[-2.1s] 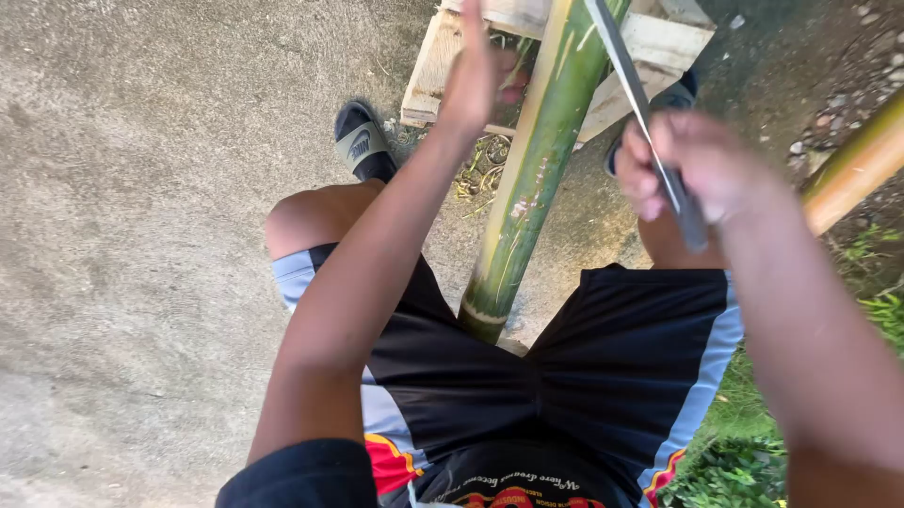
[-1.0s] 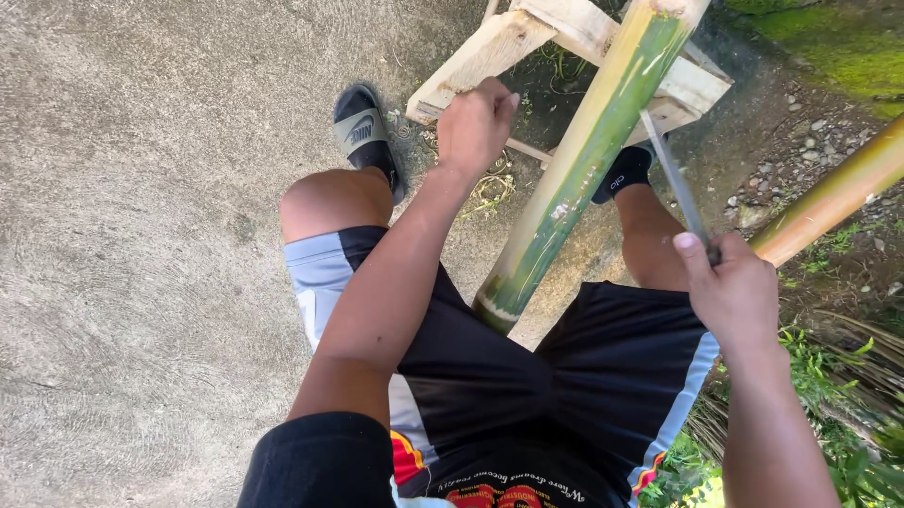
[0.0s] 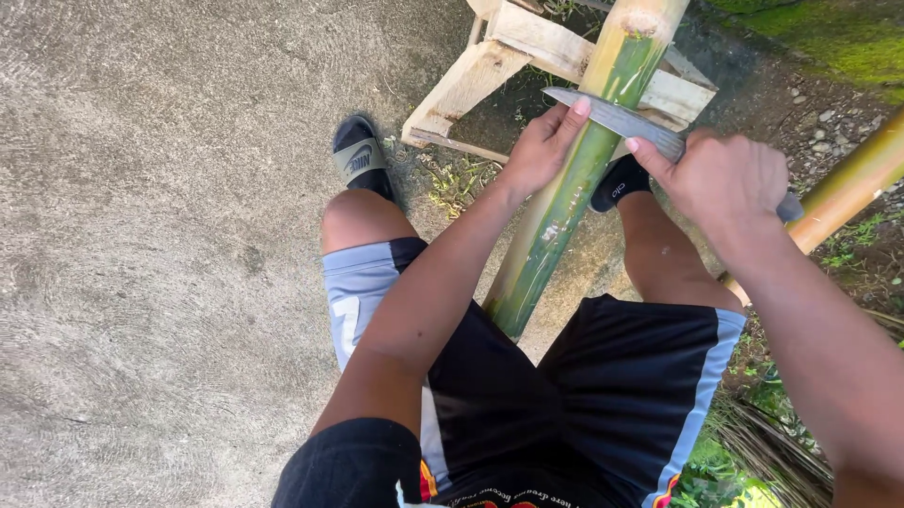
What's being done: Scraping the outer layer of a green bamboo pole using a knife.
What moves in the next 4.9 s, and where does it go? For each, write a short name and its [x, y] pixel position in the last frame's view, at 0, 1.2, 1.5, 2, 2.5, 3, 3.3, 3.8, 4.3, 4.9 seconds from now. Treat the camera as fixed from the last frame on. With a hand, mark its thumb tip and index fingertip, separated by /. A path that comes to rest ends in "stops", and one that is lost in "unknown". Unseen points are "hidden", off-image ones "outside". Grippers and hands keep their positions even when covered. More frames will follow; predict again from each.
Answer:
steel knife with dark handle: [667, 144] [677, 113] [683, 99] [676, 115] [674, 113] [691, 96] [686, 94] [681, 114] [689, 94] [677, 123]
left hand: [584, 104]/[592, 113] [591, 76]/[584, 107] [597, 59]/[580, 112] [588, 85]/[593, 86] [593, 80]/[592, 89] [607, 64]/[593, 106] [606, 68]/[593, 109] [600, 84]/[593, 81] [608, 63]/[603, 97] [601, 91]/[589, 89]
right hand: [634, 152]/[697, 168] [643, 122]/[707, 144] [647, 108]/[713, 124] [643, 123]/[704, 146] [643, 122]/[706, 145] [654, 103]/[720, 124] [658, 99]/[708, 132] [642, 119]/[705, 149] [654, 97]/[714, 127] [640, 127]/[704, 158]

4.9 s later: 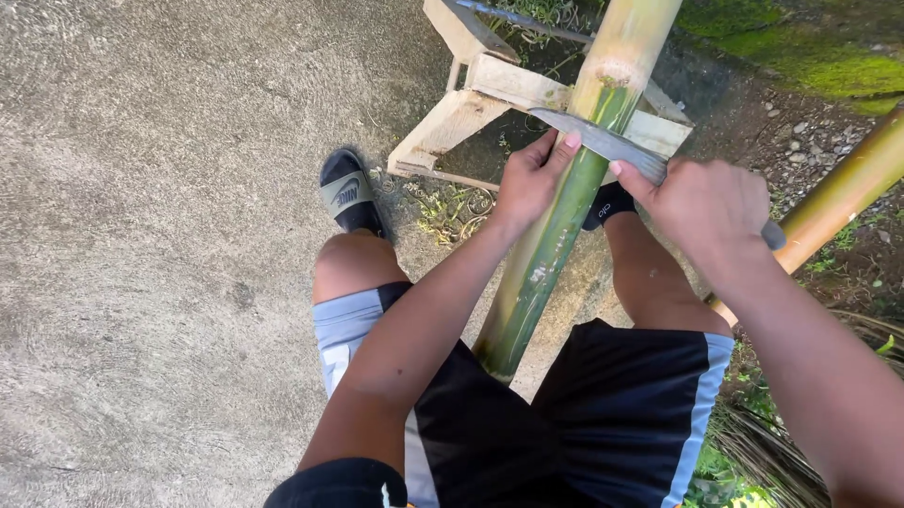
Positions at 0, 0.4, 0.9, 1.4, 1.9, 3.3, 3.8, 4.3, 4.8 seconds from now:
steel knife with dark handle: [651, 167] [651, 156] [654, 142] [658, 173] [661, 168] [655, 171] [657, 174] [662, 154] [665, 134]
left hand: [575, 136]/[563, 128] [574, 124]/[562, 131] [583, 112]/[566, 146] [588, 137]/[571, 122] [591, 137]/[573, 130] [589, 134]/[576, 127] [592, 136]/[573, 124] [597, 117]/[566, 118] [610, 99]/[568, 135]
right hand: [615, 173]/[680, 197] [618, 163]/[679, 192] [631, 149]/[686, 170] [630, 181]/[684, 207] [630, 178]/[686, 199] [630, 181]/[680, 204] [633, 187]/[679, 206] [640, 167]/[690, 192] [654, 152]/[687, 179]

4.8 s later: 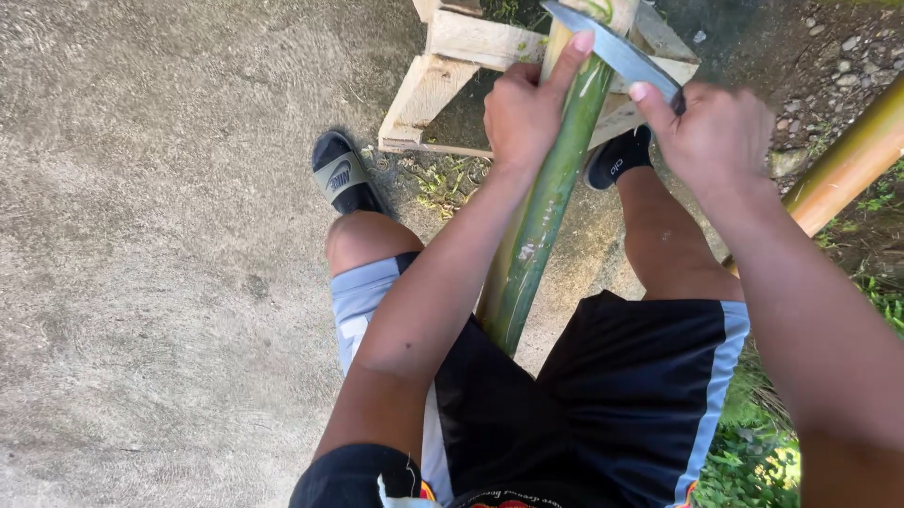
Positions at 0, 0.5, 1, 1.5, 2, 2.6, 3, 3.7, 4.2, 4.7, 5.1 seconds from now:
steel knife with dark handle: [657, 82] [658, 122] [656, 120] [656, 112] [659, 90] [657, 120] [657, 96] [652, 114] [647, 105] [637, 93] [656, 116]
left hand: [581, 53]/[547, 98] [575, 94]/[553, 81] [579, 88]/[552, 89] [579, 84]/[549, 92] [579, 61]/[532, 102] [574, 94]/[537, 78] [572, 64]/[535, 90] [584, 91]/[551, 80] [585, 77]/[541, 91] [594, 68]/[542, 100] [586, 92]/[551, 94]
right hand: [644, 105]/[689, 131] [634, 138]/[695, 155] [631, 139]/[691, 155] [630, 136]/[692, 153] [637, 114]/[693, 123] [631, 138]/[689, 156] [636, 121]/[693, 141] [629, 131]/[685, 144] [631, 129]/[682, 140] [638, 112]/[657, 142] [632, 131]/[687, 146]

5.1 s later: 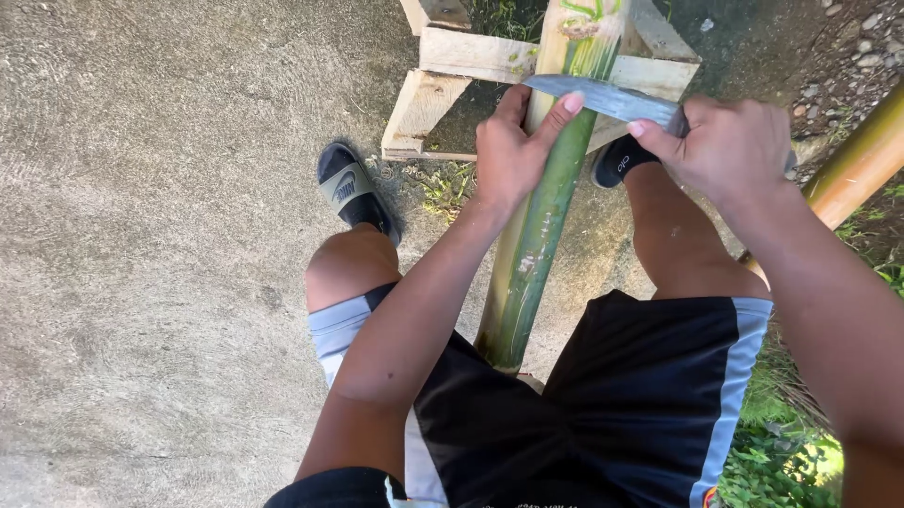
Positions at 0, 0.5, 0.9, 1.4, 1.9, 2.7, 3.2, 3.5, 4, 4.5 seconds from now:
steel knife with dark handle: [660, 114] [657, 87] [642, 121] [651, 83] [649, 80] [658, 111] [661, 101] [662, 84] stops
left hand: [579, 98]/[546, 98] [580, 63]/[542, 95] [572, 107]/[533, 98] [585, 63]/[540, 110] [583, 60]/[536, 107] [567, 84]/[541, 102] [569, 79]/[543, 88] [570, 70]/[537, 103] [564, 77]/[540, 97] [563, 75]/[539, 105]
right hand: [635, 132]/[696, 144] [650, 120]/[698, 120] [629, 140]/[676, 150] [635, 106]/[683, 121] [636, 107]/[684, 120] [631, 132]/[699, 142] [634, 124]/[705, 133] [632, 106]/[708, 119] [630, 115]/[708, 110] [626, 115]/[707, 112]

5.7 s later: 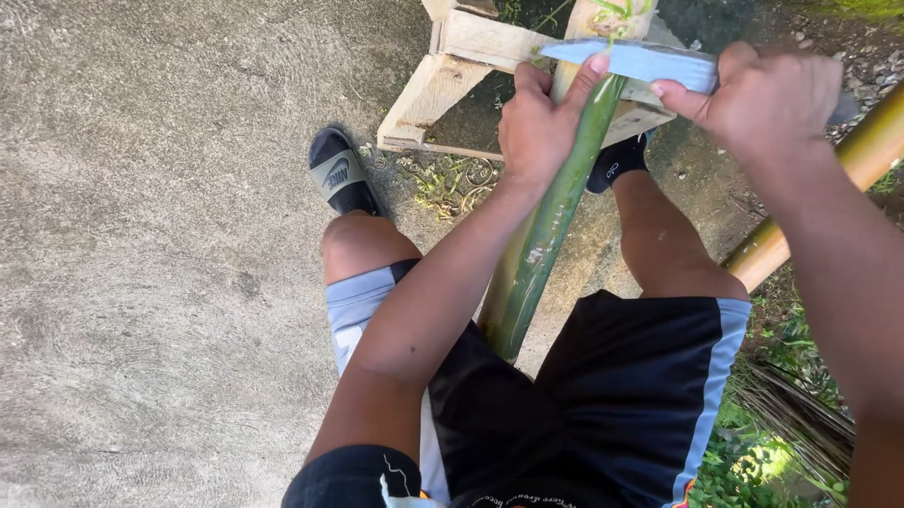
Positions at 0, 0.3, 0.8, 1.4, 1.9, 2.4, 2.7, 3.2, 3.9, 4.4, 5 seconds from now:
steel knife with dark handle: [694, 72] [691, 62] [682, 86] [689, 75] [678, 76] [708, 55] [677, 74] [680, 96] [672, 94] [664, 97] [701, 186]
left hand: [603, 67]/[551, 99] [608, 74]/[555, 97] [598, 95]/[555, 87] [601, 73]/[556, 96] [599, 68]/[551, 91] [608, 76]/[550, 95] [606, 71]/[550, 89] [580, 91]/[553, 87] [569, 78]/[559, 85] [587, 63]/[559, 103] [591, 97]/[563, 90]
right hand: [670, 107]/[738, 97] [687, 89]/[697, 121] [654, 118]/[720, 117] [655, 107]/[736, 106] [650, 106]/[722, 93] [672, 94]/[762, 67] [659, 105]/[719, 110] [641, 119]/[722, 118] [637, 113]/[713, 122] [638, 115]/[698, 151] [694, 212]/[729, 239]

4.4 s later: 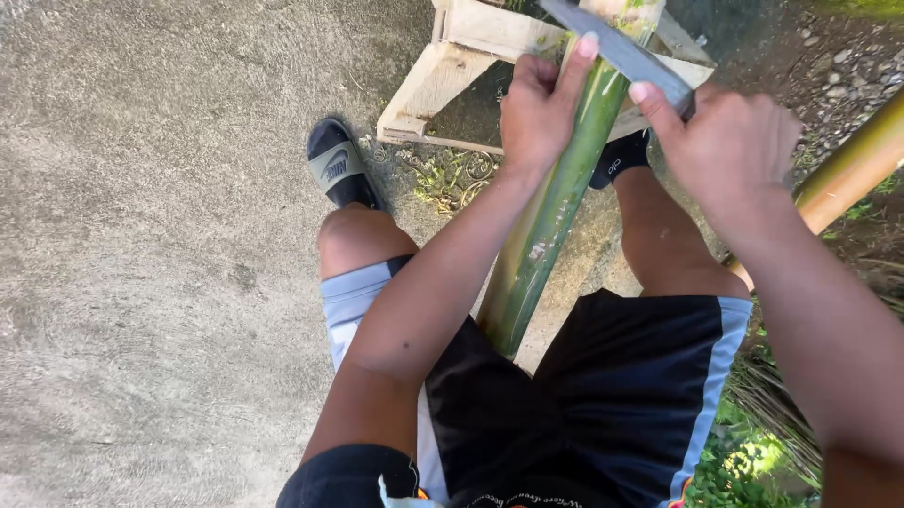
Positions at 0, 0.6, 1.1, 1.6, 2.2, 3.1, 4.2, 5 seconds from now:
steel knife with dark handle: [667, 85] [701, 177] [668, 216] [638, 225] [609, 226] [603, 198] [587, 216] [585, 220]
left hand: [588, 48]/[558, 90] [593, 84]/[562, 76] [595, 78]/[562, 78] [593, 80]/[560, 74] [590, 78]/[559, 82] [591, 60]/[553, 83] [589, 83]/[562, 79] [589, 84]/[561, 84]
right hand: [639, 103]/[698, 141] [694, 204]/[728, 231] [678, 248]/[657, 242] [645, 245]/[607, 245] [611, 245]/[578, 246] [597, 223]/[570, 224] [580, 240]/[554, 240] [577, 244]/[552, 241]

